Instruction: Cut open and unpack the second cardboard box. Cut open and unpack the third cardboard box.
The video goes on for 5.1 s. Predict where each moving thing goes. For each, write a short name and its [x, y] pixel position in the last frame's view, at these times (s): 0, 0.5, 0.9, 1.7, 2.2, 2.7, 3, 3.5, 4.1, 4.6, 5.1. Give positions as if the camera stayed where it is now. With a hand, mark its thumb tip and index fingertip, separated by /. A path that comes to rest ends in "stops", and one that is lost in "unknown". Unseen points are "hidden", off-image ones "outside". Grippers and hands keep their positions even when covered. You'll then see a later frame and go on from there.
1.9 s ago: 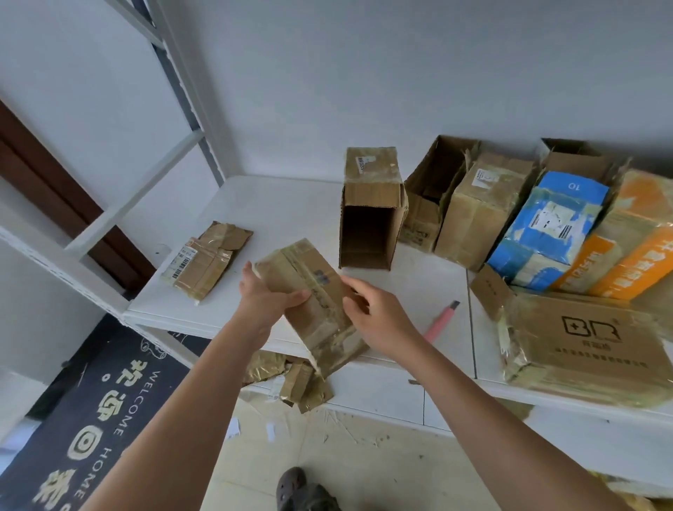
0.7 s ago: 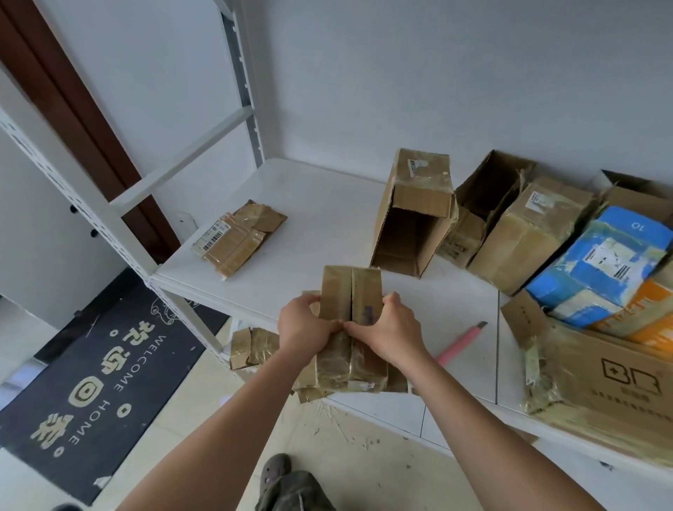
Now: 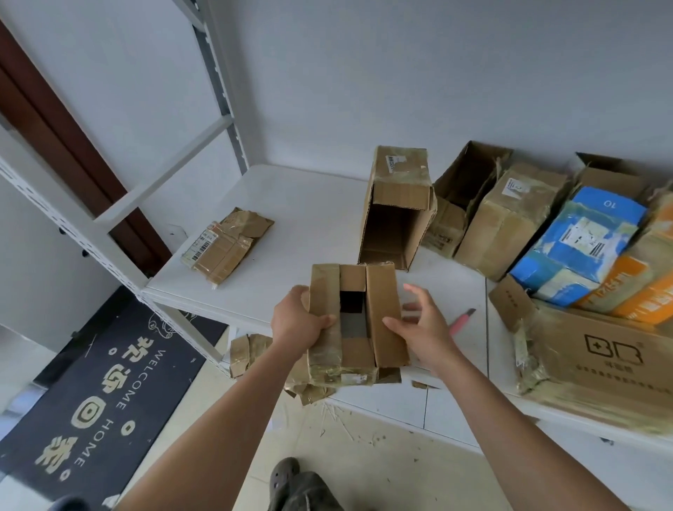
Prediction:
small cardboard box with white shipping label: [354, 325] [353, 327] [342, 328] [313, 297] [286, 313] [291, 325] [292, 325] [253, 259] [294, 269] [293, 264] [296, 256]
left hand: [332, 315]/[309, 286] [346, 315]/[317, 286] [300, 318]/[308, 314] [287, 297]/[235, 272] [204, 362]/[229, 335] [241, 337]/[233, 333] [241, 331]/[241, 333] [214, 301]/[216, 301] [230, 260]/[239, 243] [233, 270]/[236, 270] [264, 253]/[262, 246]
right hand: [384, 318]/[395, 291] [361, 335]/[378, 299] [366, 330]/[383, 295] [370, 273]/[369, 300] [372, 329]/[337, 304] [318, 342]/[331, 315] [321, 344]/[330, 311] [260, 289]/[295, 252] [318, 285]/[333, 254] [295, 288]/[304, 266] [348, 238]/[363, 210]

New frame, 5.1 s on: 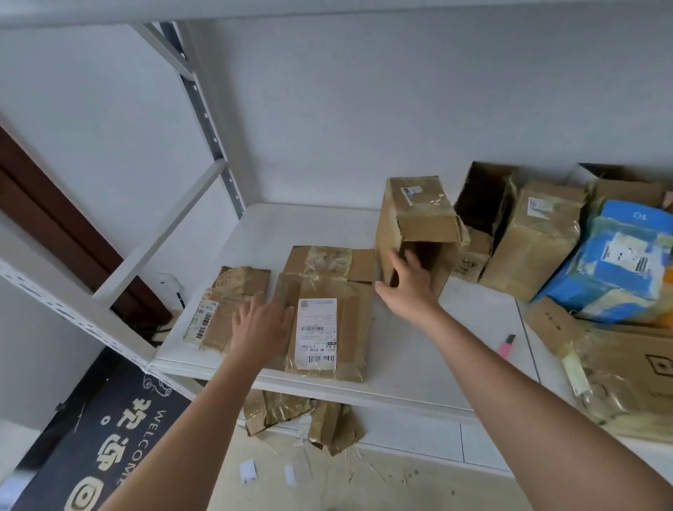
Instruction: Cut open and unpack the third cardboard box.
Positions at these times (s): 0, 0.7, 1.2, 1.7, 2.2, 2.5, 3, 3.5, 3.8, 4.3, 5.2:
taped cardboard box with green print: [420, 234] [440, 271] [413, 352] [434, 346] [478, 331] [477, 330] [479, 333] [477, 333] [475, 333] [470, 330] [462, 342]
pink utility knife: [506, 347] [506, 347] [506, 347] [501, 343] [531, 275] [510, 268] [493, 279] [501, 290] [511, 303] [598, 383] [665, 402]
left hand: [287, 307]/[282, 298] [341, 303]/[346, 311] [419, 329]/[384, 298] [430, 320]/[398, 293] [476, 306]/[426, 287] [477, 305]/[427, 288] [464, 307]/[432, 288] [458, 307]/[428, 291] [459, 308]/[429, 290] [458, 309]/[425, 293] [450, 294]/[414, 273]
right hand: [378, 280]/[387, 247] [527, 269]/[540, 225] [464, 371]/[454, 338] [507, 339]/[503, 337] [504, 265]/[497, 262] [486, 263]/[485, 261] [475, 270]/[474, 266] [478, 282]/[479, 274] [486, 298]/[488, 294] [558, 365]/[562, 371] [635, 361]/[627, 362]

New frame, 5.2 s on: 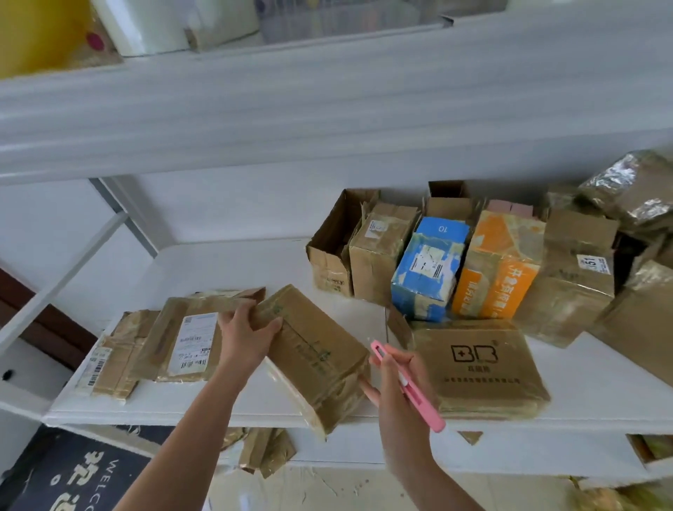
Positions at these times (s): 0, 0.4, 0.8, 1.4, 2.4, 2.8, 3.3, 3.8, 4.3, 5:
taped cardboard box with green print: [311, 354] [314, 339] [312, 338] [310, 338] [311, 339] [310, 342] [311, 346] [320, 338] [323, 359] [322, 361]
pink utility knife: [408, 387] [414, 322] [410, 330] [409, 324] [419, 366] [434, 360] [387, 301] [405, 320] [414, 317] [421, 333]
left hand: [280, 316]/[258, 300] [301, 323]/[283, 290] [325, 336]/[302, 295] [328, 340]/[303, 295] [327, 341]/[303, 297] [326, 340]/[304, 298] [294, 339]/[249, 311] [327, 308]/[292, 309] [331, 384]/[332, 303] [337, 375]/[322, 305]
right hand: [382, 357]/[378, 358] [390, 300]/[388, 303] [388, 310]/[385, 312] [385, 306]/[383, 311] [390, 347]/[387, 352] [400, 342]/[397, 345] [368, 287]/[370, 284] [389, 302]/[388, 298] [397, 299]/[396, 298] [395, 314]/[390, 318]

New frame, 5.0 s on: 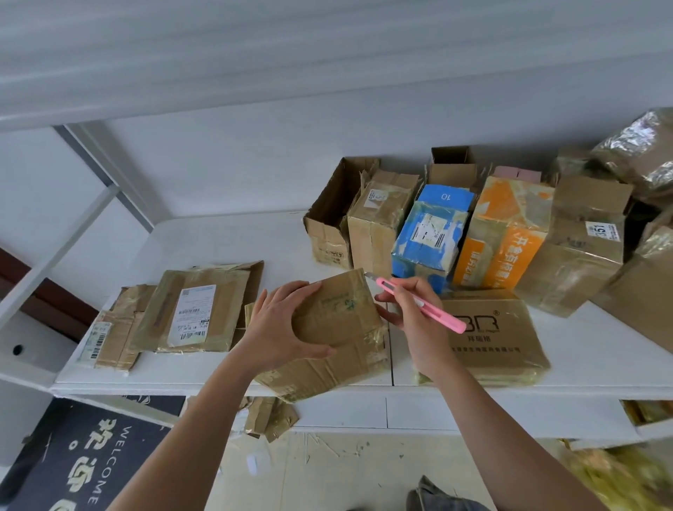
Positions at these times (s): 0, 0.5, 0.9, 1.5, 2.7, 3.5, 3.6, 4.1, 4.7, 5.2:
taped cardboard box with green print: [321, 334] [321, 336] [323, 334] [320, 322] [296, 323] [299, 327] [300, 327] [302, 329] [308, 322] [307, 326]
pink utility knife: [421, 305] [427, 307] [436, 325] [449, 327] [454, 324] stops
left hand: [336, 347]/[320, 277] [336, 352]/[325, 281] [336, 346]/[322, 277] [339, 317]/[312, 265] [283, 304]/[273, 314] [279, 311]/[272, 318] [278, 310]/[272, 317] [277, 314]/[270, 319] [285, 306]/[257, 291] [302, 309]/[260, 290]
right hand: [394, 286]/[390, 290] [398, 292]/[395, 295] [403, 312]/[404, 317] [416, 313]/[415, 317] [302, 298]/[313, 270] [284, 315]/[297, 286] [288, 309]/[303, 281] [310, 298]/[310, 287] [337, 302]/[334, 279] [329, 312]/[334, 288]

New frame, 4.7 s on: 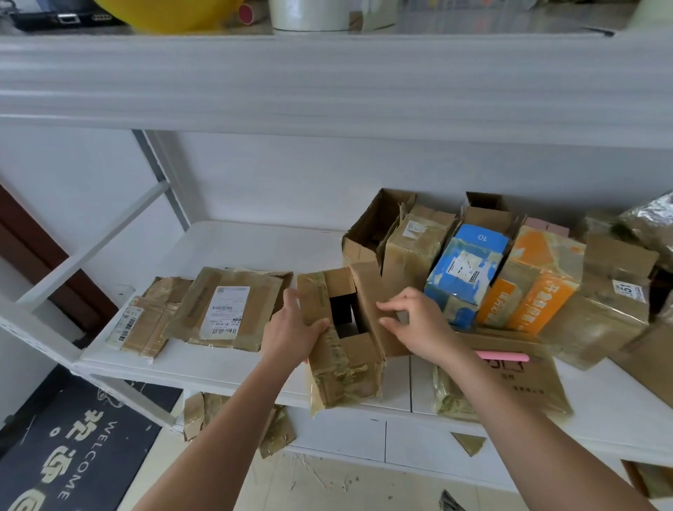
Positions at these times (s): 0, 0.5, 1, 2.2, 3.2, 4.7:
taped cardboard box with green print: [345, 334] [344, 338] [336, 345] [339, 303] [333, 349] [237, 317]
left hand: [324, 315]/[299, 298] [341, 321]/[302, 297] [305, 330]/[316, 320] [285, 313]/[239, 302] [255, 417]/[265, 395] [195, 365]/[186, 350]
right hand: [376, 318]/[374, 297] [368, 327]/[372, 306] [376, 354]/[373, 344] [392, 321]/[407, 283] [396, 378]/[371, 362] [272, 336]/[297, 305]

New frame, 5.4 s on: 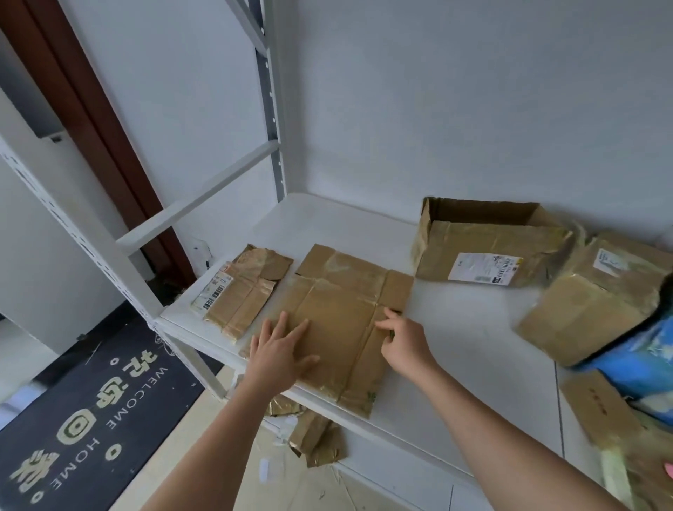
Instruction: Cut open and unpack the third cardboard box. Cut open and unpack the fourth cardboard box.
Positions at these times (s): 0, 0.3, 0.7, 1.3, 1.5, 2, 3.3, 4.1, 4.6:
long open-topped cardboard box: [487, 243] [487, 243] [487, 243] [487, 243] [481, 245] [436, 226] [444, 390] [467, 397] [464, 418]
pink utility knife: [668, 470] [668, 470] [668, 470] hidden hidden hidden [621, 435] [546, 353] [522, 362]
left hand: [321, 353]/[307, 315] [334, 363]/[313, 329] [332, 357]/[312, 325] [357, 349]/[358, 317] [355, 356]/[358, 315] [360, 335]/[355, 312] [540, 461]/[493, 398] [551, 476]/[493, 370] [548, 486]/[485, 386]
right hand: [392, 339]/[376, 322] [368, 347]/[373, 327] [401, 323]/[397, 297] [497, 262]/[494, 240] [500, 261]/[499, 217] [486, 231]/[485, 238] outside [581, 346]/[577, 367] [550, 353]/[542, 367]

